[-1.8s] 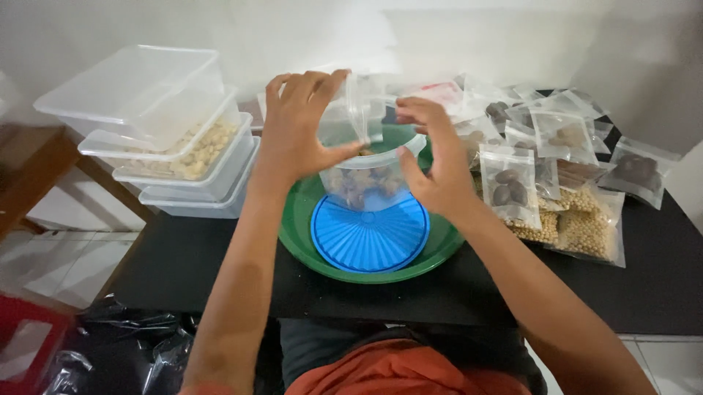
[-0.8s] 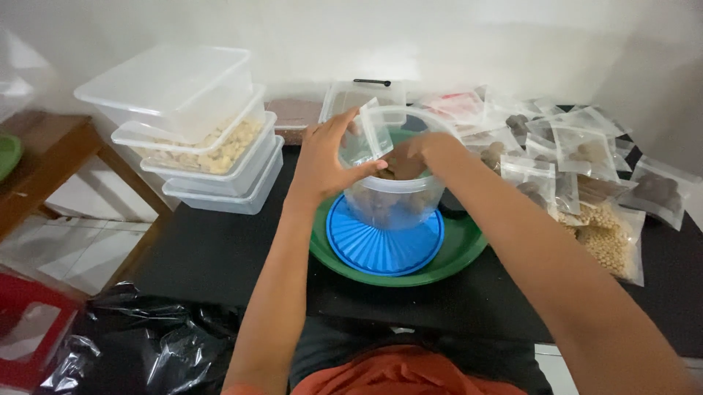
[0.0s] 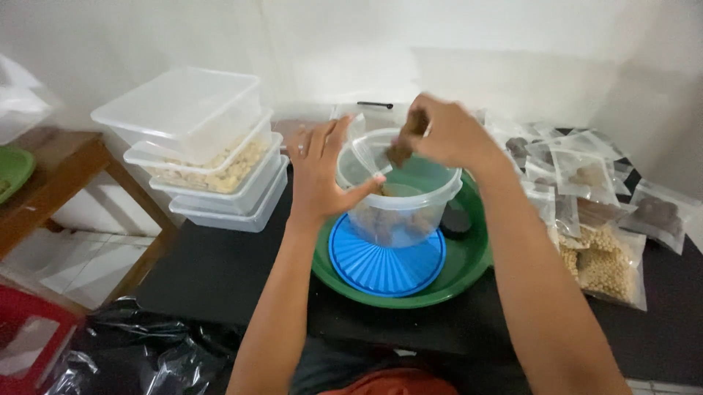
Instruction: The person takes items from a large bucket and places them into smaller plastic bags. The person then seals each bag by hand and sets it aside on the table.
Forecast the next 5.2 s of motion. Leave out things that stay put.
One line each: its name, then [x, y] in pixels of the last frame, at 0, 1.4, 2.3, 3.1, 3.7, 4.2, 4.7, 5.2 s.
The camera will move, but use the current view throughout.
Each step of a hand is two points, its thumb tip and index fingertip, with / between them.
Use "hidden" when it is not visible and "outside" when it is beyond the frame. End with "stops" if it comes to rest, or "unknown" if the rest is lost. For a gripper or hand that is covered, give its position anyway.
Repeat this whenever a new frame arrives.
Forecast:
long ginger piece: [406, 138] [388, 142] [365, 154] [352, 172] [355, 177] [352, 175] [354, 180] [348, 178]
right hand: [402, 144]/[408, 126] [400, 131]/[393, 129] [388, 142]/[367, 132] [365, 166]/[360, 176] [367, 153]/[372, 172] [368, 154]/[369, 168] [364, 161]/[371, 174] [362, 160]/[363, 173]

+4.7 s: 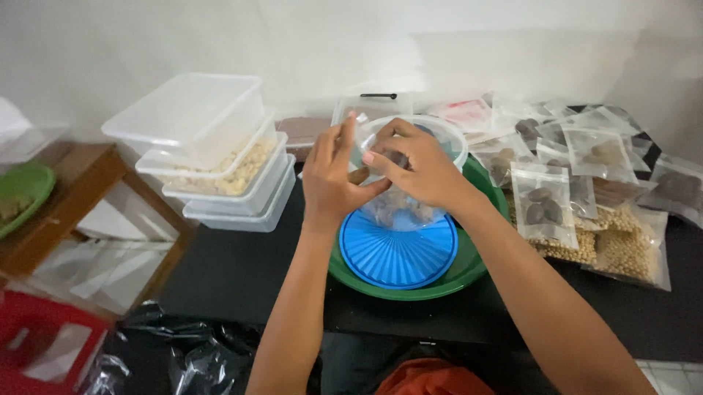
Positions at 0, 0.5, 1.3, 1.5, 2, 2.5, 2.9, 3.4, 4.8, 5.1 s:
small clear zip bag: [357, 151] [355, 152] [357, 178] [362, 185] [365, 188] [370, 191] [372, 188] [335, 147] [351, 137] [391, 162]
long ginger piece: [358, 174] [352, 172] [356, 189] [364, 198] [367, 200] [374, 200] [374, 198] [353, 157] [362, 157] [414, 183]
left hand: [395, 169]/[354, 116] [389, 169]/[345, 117] [347, 150]/[348, 146] [349, 145]/[353, 156] [356, 144]/[357, 159] [362, 149]/[362, 163] [353, 143]/[359, 156] [336, 138]/[343, 151] [357, 135]/[360, 155] [393, 155]/[407, 171]
right hand: [366, 154]/[375, 167] [364, 154]/[367, 166] [365, 147]/[365, 124] [365, 143]/[372, 131] [371, 148]/[378, 163] [371, 146]/[375, 162] [379, 132]/[400, 156] [368, 157]/[373, 148] [377, 162]/[380, 180] [434, 162]/[434, 199]

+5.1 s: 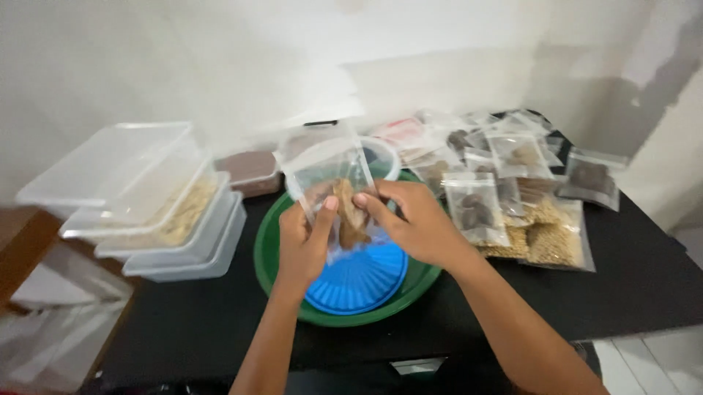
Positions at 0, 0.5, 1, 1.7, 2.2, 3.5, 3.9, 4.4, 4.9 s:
small clear zip bag: [333, 192] [470, 177] [436, 226] [436, 226] [436, 226] [436, 226] [431, 227] [494, 209] [496, 191]
long ginger piece: [347, 214] [475, 183] hidden hidden hidden [425, 218] [429, 200] [493, 196] [496, 184]
small clear zip bag: hidden hidden hidden [396, 139] [380, 115] [404, 225] [377, 244] hidden hidden
left hand: [323, 190]/[341, 203] [445, 209]/[452, 164] [448, 217]/[459, 199] [382, 149]/[382, 136] [384, 107]/[379, 109] [412, 221]/[417, 203] [436, 250]/[419, 227] [484, 215]/[474, 206] [484, 167]/[482, 171]
right hand: [360, 193]/[367, 227] [489, 161]/[495, 181] [484, 184]/[494, 174] [405, 139]/[413, 127] [411, 113]/[407, 105] [424, 211]/[449, 198] [436, 188]/[444, 196] [512, 176]/[530, 187] [513, 168]/[523, 168]

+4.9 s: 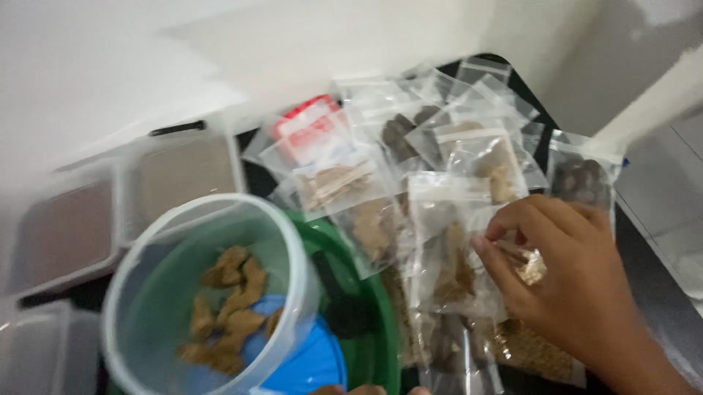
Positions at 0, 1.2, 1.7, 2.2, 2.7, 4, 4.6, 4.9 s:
small clear zip bag: [453, 246] [448, 279] stops
long ginger piece: [455, 266] [450, 309] stops
left hand: [442, 383]/[438, 356] outside outside outside/[220, 394] outside outside outside outside
right hand: [479, 245]/[494, 247] outside outside outside outside outside outside outside

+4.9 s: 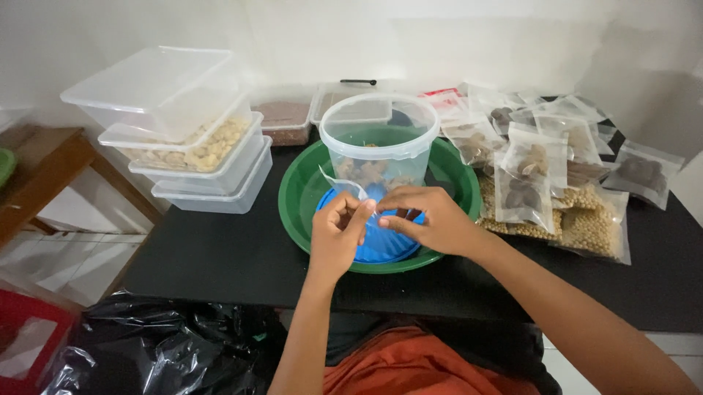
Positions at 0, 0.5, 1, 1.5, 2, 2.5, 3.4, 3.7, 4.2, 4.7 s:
small clear zip bag: [351, 191] [346, 198] [357, 191] [360, 196] [346, 202] [371, 191] [373, 211] [369, 195] [309, 99] [314, 119]
clear round plastic bucket: [379, 144] [379, 144] [379, 144] [379, 144] [379, 144] [379, 144] [379, 144] [379, 144] [367, 149] [362, 124]
left hand: [371, 202]/[366, 225] [378, 207]/[373, 223] [369, 219]/[366, 229] [365, 219]/[353, 242] [375, 216]/[354, 205] [400, 224]/[379, 154] [407, 250]/[403, 181] [401, 228]/[391, 169] [347, 112]/[282, 68] [349, 133]/[288, 91]
right hand: [380, 218]/[368, 206] [382, 208]/[388, 219] [371, 221]/[375, 218] [381, 206]/[397, 218] [394, 203]/[376, 208] [413, 183]/[391, 184] [392, 241]/[376, 234] [402, 217]/[379, 209] [379, 180]/[383, 155] [383, 173]/[380, 181]

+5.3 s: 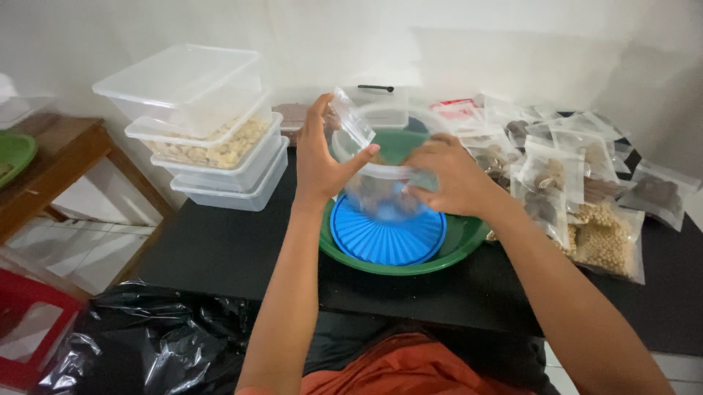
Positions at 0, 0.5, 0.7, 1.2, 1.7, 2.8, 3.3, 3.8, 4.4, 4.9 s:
small clear zip bag: [348, 123] [351, 128] [349, 128] [345, 128] [353, 131] [365, 140] [365, 143] [365, 149] stops
knobby ginger piece: hidden hidden hidden hidden [396, 91] [376, 140] [362, 150] [363, 161] [365, 164] [366, 165]
left hand: [380, 147]/[329, 93] [380, 152]/[339, 102] [374, 150]/[332, 100] [376, 147]/[329, 100] [383, 152]/[338, 98] [395, 162]/[364, 104] [400, 162]/[366, 106] [406, 165]/[374, 110] [414, 168]/[380, 110] [408, 162]/[380, 114]
right hand: [407, 192]/[400, 173] [375, 169]/[379, 155] [366, 172]/[370, 164] [360, 188]/[353, 172] [407, 92]/[410, 76] [405, 127]/[399, 126] [390, 138]/[380, 142] [379, 153]/[377, 162] [388, 144]/[382, 164] [376, 159]/[376, 172]

